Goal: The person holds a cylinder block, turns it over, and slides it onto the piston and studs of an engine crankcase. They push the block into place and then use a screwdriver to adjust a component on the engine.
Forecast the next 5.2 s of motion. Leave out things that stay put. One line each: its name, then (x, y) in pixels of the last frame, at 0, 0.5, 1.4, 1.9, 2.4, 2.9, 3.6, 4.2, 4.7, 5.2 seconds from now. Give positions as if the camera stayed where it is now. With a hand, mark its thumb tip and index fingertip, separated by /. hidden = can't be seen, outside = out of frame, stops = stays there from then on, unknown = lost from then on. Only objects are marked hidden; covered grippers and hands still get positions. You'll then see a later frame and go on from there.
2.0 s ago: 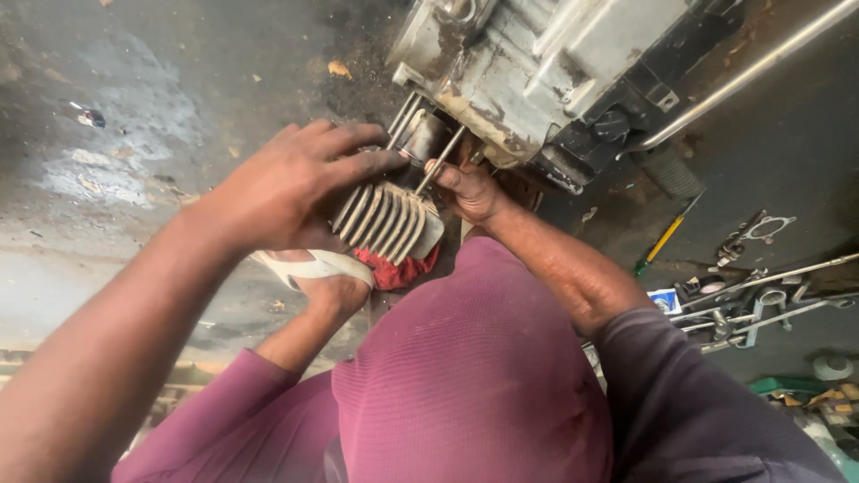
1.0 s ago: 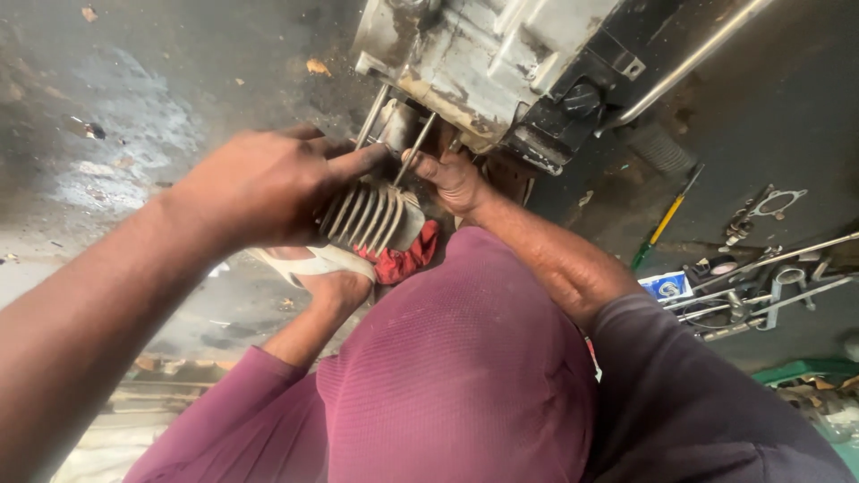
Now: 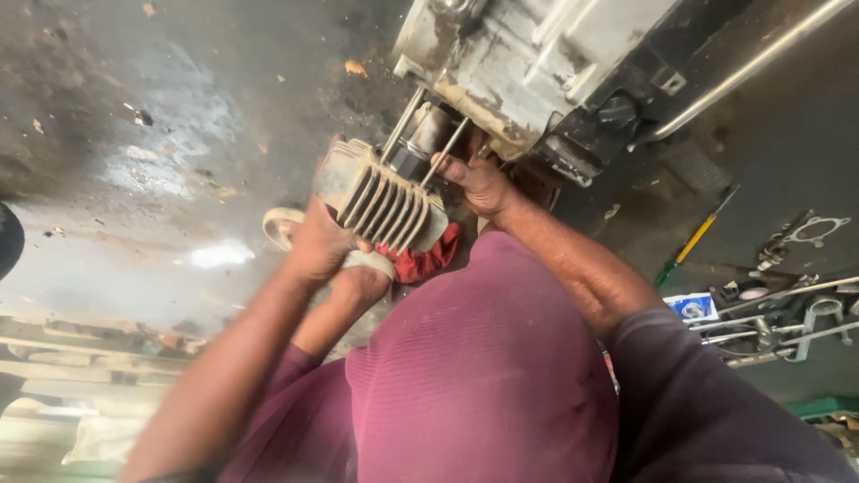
finned cylinder block: (378, 201) (372, 207) (323, 172) (336, 152) (357, 160) (366, 165) (383, 184) (382, 192) (385, 197) (385, 218)
left hand: (394, 249)/(330, 130) (379, 242)/(324, 151) (335, 212)/(294, 134) (348, 178)/(308, 119) (350, 174)/(324, 120) (374, 203)/(257, 99) (370, 207)/(384, 107) (356, 199)/(400, 123) (353, 206)/(401, 131) (352, 230)/(397, 150)
right hand: (438, 162)/(442, 126) (445, 171)/(460, 118) (487, 169)/(476, 174) (463, 175)/(464, 179) (444, 148)/(433, 134) (439, 141)/(428, 118) (436, 144)/(433, 102) (433, 147)/(421, 115) (437, 147)/(426, 115) (474, 202)/(427, 126)

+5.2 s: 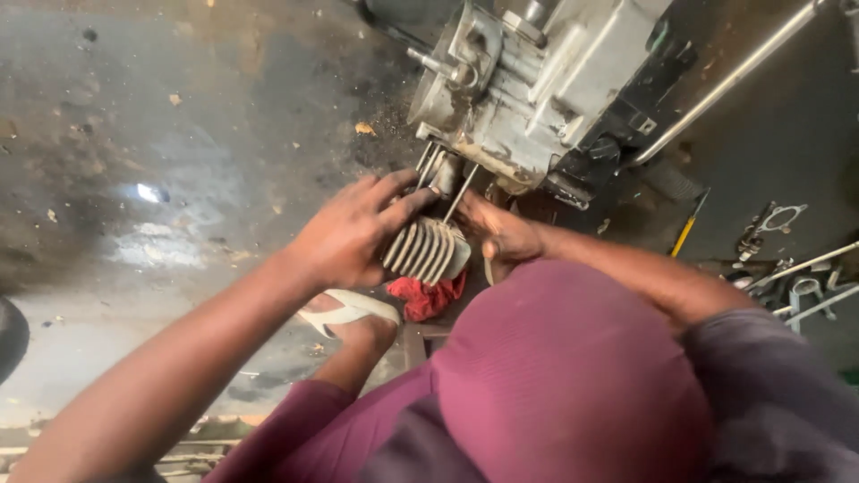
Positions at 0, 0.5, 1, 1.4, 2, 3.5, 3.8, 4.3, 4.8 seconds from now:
finned cylinder block: (424, 250) (471, 259) (534, 252) (556, 248) (559, 238) (579, 242) (578, 240) (574, 241) (574, 247)
left hand: (395, 265)/(433, 191) (457, 295)/(499, 210) (539, 292)/(535, 198) (564, 278)/(534, 194) (525, 210)/(503, 188) (549, 194)/(535, 199) (570, 176)/(592, 167) (554, 193)/(582, 191) (552, 197)/(586, 212)
right hand: (496, 234)/(447, 182) (486, 316)/(490, 218) (532, 276)/(549, 204) (545, 291)/(578, 215) (557, 267)/(595, 222) (582, 269)/(631, 224) (582, 265)/(628, 220) stops

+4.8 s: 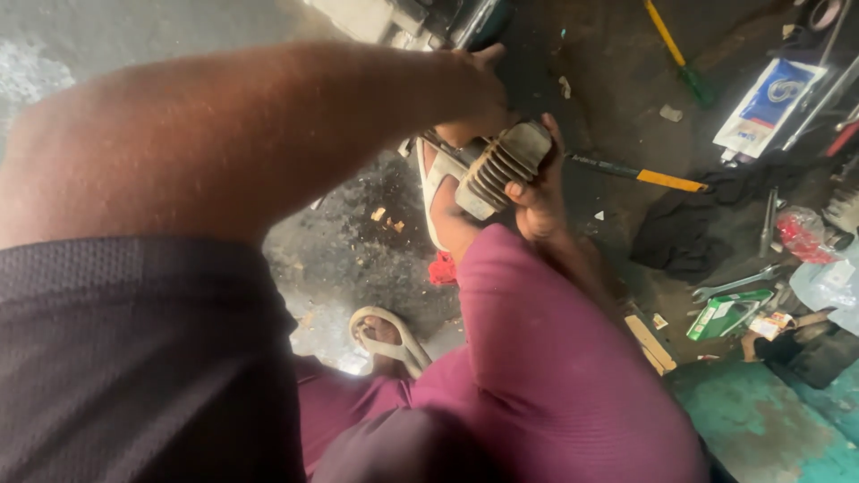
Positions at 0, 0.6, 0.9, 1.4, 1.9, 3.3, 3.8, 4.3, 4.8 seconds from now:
finned cylinder block: (503, 170) (502, 169) (510, 163) (507, 160) (502, 162) (501, 170) (500, 166) (498, 168) (485, 179)
yellow screwdriver with green handle: (666, 35) (666, 35) (666, 35) (666, 35) (666, 35) (666, 35) (666, 35) (666, 35) (659, 15)
left hand: (458, 141)/(508, 130) (463, 135)/(524, 116) (483, 167)/(492, 139) (458, 132)/(448, 131) (463, 134)/(460, 121) (446, 114)/(447, 105) (463, 138)/(464, 129) (460, 132)/(468, 123) (446, 147)/(446, 133)
right hand: (508, 189)/(544, 117) (509, 187)/(546, 119) (520, 186)/(556, 119) (520, 183)/(550, 113) (515, 185)/(545, 113) (512, 186)/(546, 121) (516, 186)/(545, 119) (523, 188)/(565, 119) (654, 30)/(667, 8)

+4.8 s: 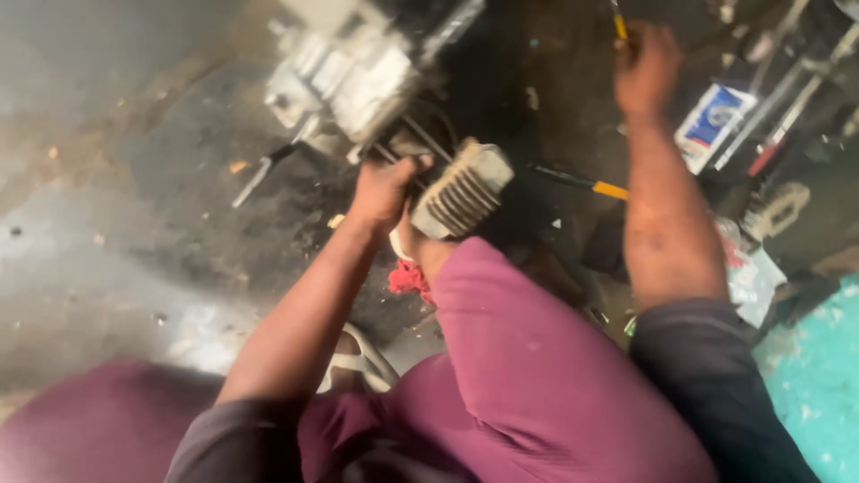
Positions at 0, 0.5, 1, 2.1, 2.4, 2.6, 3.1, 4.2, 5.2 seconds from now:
yellow screwdriver with green handle: (621, 30) (603, 126) (549, 113) (524, 104) (518, 107) (526, 101) (470, 294) stops
left hand: (416, 159)/(414, 144) (433, 167)/(431, 152) (433, 166)/(424, 144) (438, 178)/(434, 158) (436, 174)/(431, 156) (436, 173)/(431, 159) (438, 166)/(437, 150) (409, 137)/(421, 127) (405, 148)/(422, 143)
right hand: (615, 43)/(628, 23) (561, 144)/(518, 132) (511, 145)/(476, 129) (488, 157)/(470, 133) (493, 159)/(471, 132) (539, 146)/(506, 130) (512, 238)/(518, 138) (487, 211)/(513, 144) (532, 180)/(501, 131)

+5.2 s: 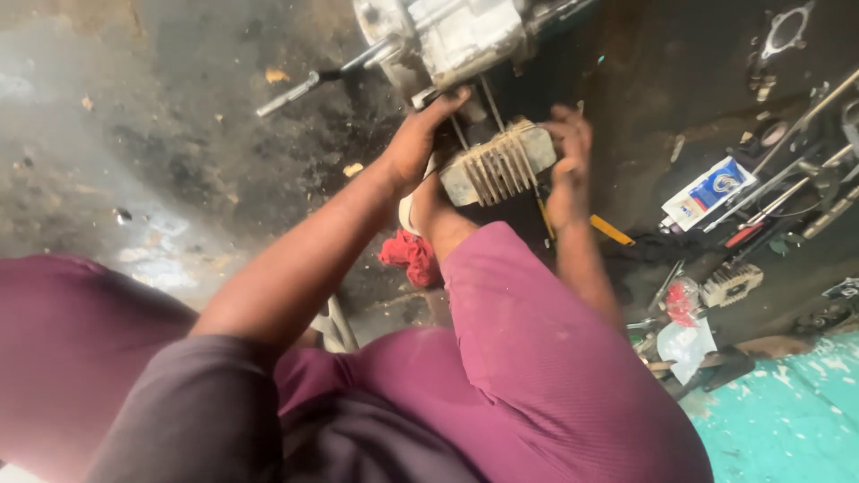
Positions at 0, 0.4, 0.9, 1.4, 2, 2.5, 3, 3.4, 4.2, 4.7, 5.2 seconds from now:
finned cylinder block: (497, 165) (491, 158) (478, 158) (474, 151) (466, 157) (462, 158) (468, 164) (470, 160) (471, 148) (466, 149) (474, 159)
left hand: (453, 91)/(467, 96) (446, 186)/(416, 97) (463, 202)/(426, 90) (463, 202)/(432, 89) (454, 200)/(416, 84) (474, 190)/(426, 96) (474, 184)/(431, 97) (476, 182)/(427, 99) (462, 190)/(433, 110) (457, 193)/(439, 113) (453, 197)/(440, 116)
right hand: (567, 165)/(546, 112) (555, 109)/(503, 71) (523, 107)/(482, 73) (529, 88)/(488, 69) (547, 78)/(501, 58) (544, 68)/(489, 49) (551, 70)/(493, 57) (569, 58)/(516, 37) (559, 55)/(519, 55) (522, 79)/(492, 79) (539, 84)/(510, 84)

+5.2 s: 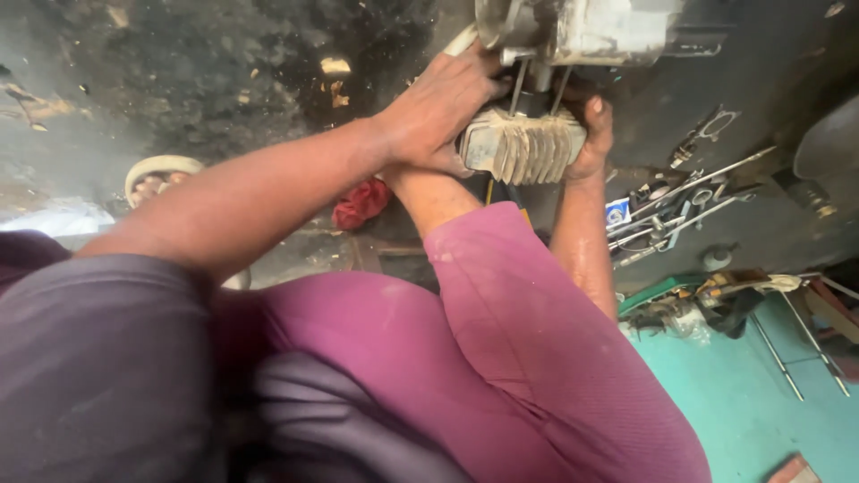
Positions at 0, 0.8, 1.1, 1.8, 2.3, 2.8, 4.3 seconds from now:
finned cylinder block: (522, 146) (524, 133) (525, 131) (552, 115) (574, 122) (573, 122) (771, 19)
silver engine crankcase: (591, 30) (591, 30) (591, 30) (591, 30) (633, 43) (634, 40) outside
left hand: (472, 172)/(504, 80) (471, 167)/(503, 81) (474, 161)/(501, 84) (490, 152)/(509, 77) (644, 7)/(588, 1) (631, 23)/outside (701, 136)/outside
right hand: (603, 98)/(567, 79) (623, 90)/(571, 63) (641, 87)/(569, 69) (603, 170)/(604, 119) (591, 173)/(616, 120) (592, 176)/(621, 115) (728, 120)/(700, 87)

